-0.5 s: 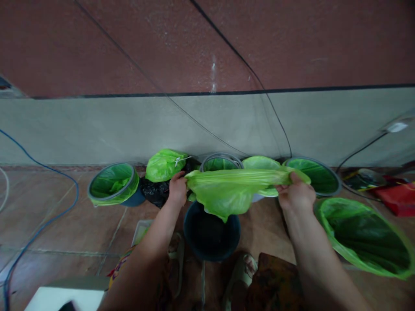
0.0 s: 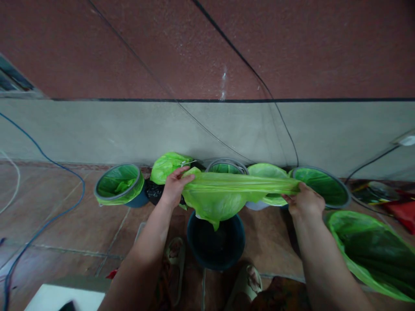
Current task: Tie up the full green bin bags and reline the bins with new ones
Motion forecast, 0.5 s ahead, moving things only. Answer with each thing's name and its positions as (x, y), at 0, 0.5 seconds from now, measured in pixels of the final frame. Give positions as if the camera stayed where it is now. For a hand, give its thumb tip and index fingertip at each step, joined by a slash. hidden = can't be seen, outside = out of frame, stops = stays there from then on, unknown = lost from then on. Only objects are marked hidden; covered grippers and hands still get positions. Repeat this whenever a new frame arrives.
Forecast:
green plastic bin bag: (224, 193) (212, 193)
left hand: (194, 174)/(190, 169) (168, 168)/(165, 167)
right hand: (298, 185)/(300, 185) (282, 184)/(289, 180)

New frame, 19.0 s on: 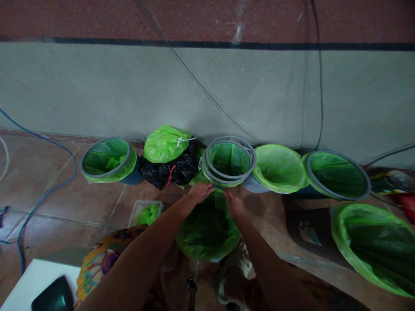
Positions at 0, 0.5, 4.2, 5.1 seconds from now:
left hand: (213, 189)/(212, 190) (203, 196)/(206, 183) (216, 186)/(215, 188) (208, 188)/(210, 190)

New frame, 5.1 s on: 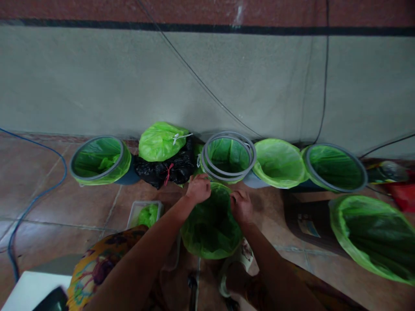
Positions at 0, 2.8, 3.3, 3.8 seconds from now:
grey bin rim ring: (230, 153) (230, 153) (229, 165) (228, 178)
left hand: (208, 187)/(210, 189) (179, 206)/(183, 208) (187, 210)/(187, 199) unknown
right hand: (232, 197)/(229, 197) (208, 212)/(205, 211) unknown

